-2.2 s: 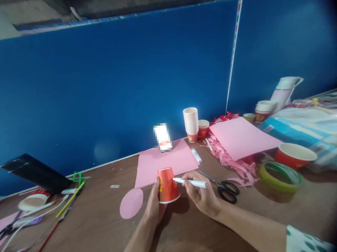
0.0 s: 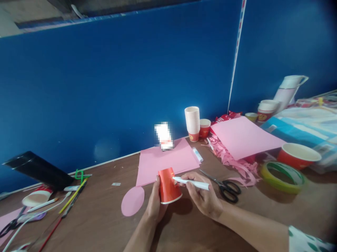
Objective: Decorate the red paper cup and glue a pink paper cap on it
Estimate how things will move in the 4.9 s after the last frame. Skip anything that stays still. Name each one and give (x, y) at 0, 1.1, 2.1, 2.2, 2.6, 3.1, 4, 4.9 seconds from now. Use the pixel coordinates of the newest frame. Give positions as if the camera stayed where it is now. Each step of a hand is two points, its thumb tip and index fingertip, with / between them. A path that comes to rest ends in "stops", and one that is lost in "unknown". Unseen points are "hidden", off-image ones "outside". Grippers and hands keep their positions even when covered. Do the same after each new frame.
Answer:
white marker pen: (191, 183) (190, 182) (191, 182) (191, 183) (188, 189) stops
right hand: (189, 182)/(182, 182) (188, 181)/(181, 181) (188, 180)/(182, 182) (189, 182)/(183, 184) (185, 190)/(178, 187) (185, 189)/(178, 186) (184, 188)/(178, 187) (185, 186)/(181, 187)

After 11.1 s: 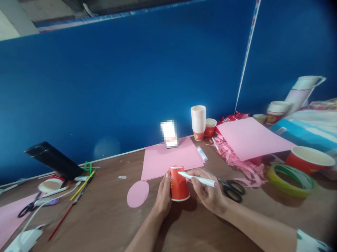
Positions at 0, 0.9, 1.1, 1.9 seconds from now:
red paper cup: (179, 184) (179, 184) (179, 184) (171, 178)
white marker pen: (197, 178) (196, 180) (197, 178) (194, 187)
left hand: (169, 174)/(176, 170) (169, 175)/(176, 173) (169, 174)/(176, 171) (159, 170)/(175, 171)
right hand: (194, 178)/(188, 177) (193, 179)/(188, 180) (194, 177)/(189, 178) (191, 188)/(184, 185)

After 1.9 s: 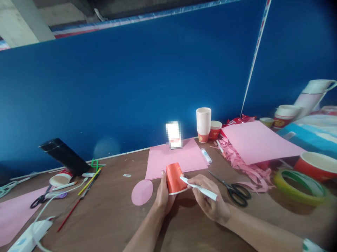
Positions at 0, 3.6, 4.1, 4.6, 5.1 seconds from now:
right hand: (196, 188)/(188, 185) (194, 182)/(188, 179) stops

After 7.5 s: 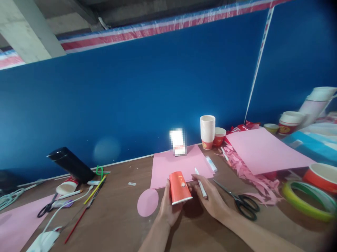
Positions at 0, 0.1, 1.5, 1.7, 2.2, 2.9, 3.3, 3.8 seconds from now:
red paper cup: (180, 188) (180, 188) (184, 194) (184, 197) (180, 189) (180, 185) (183, 187) (184, 187)
white marker pen: (201, 183) (200, 184) (200, 190) (200, 191) (201, 187) (209, 202) (207, 198) (206, 198)
left hand: (170, 179)/(185, 181) (170, 179)/(186, 182) (173, 180)/(190, 185) (174, 181)/(191, 187) (169, 179)/(187, 182) (172, 179)/(180, 178) (175, 181)/(182, 178) (177, 183)/(183, 178)
right hand: (197, 186)/(193, 177) (196, 188)/(191, 178) (194, 190)/(192, 192) (195, 192)/(193, 193) (197, 189)/(195, 188) (205, 201)/(197, 192) (203, 198)/(197, 193) (203, 198)/(196, 194)

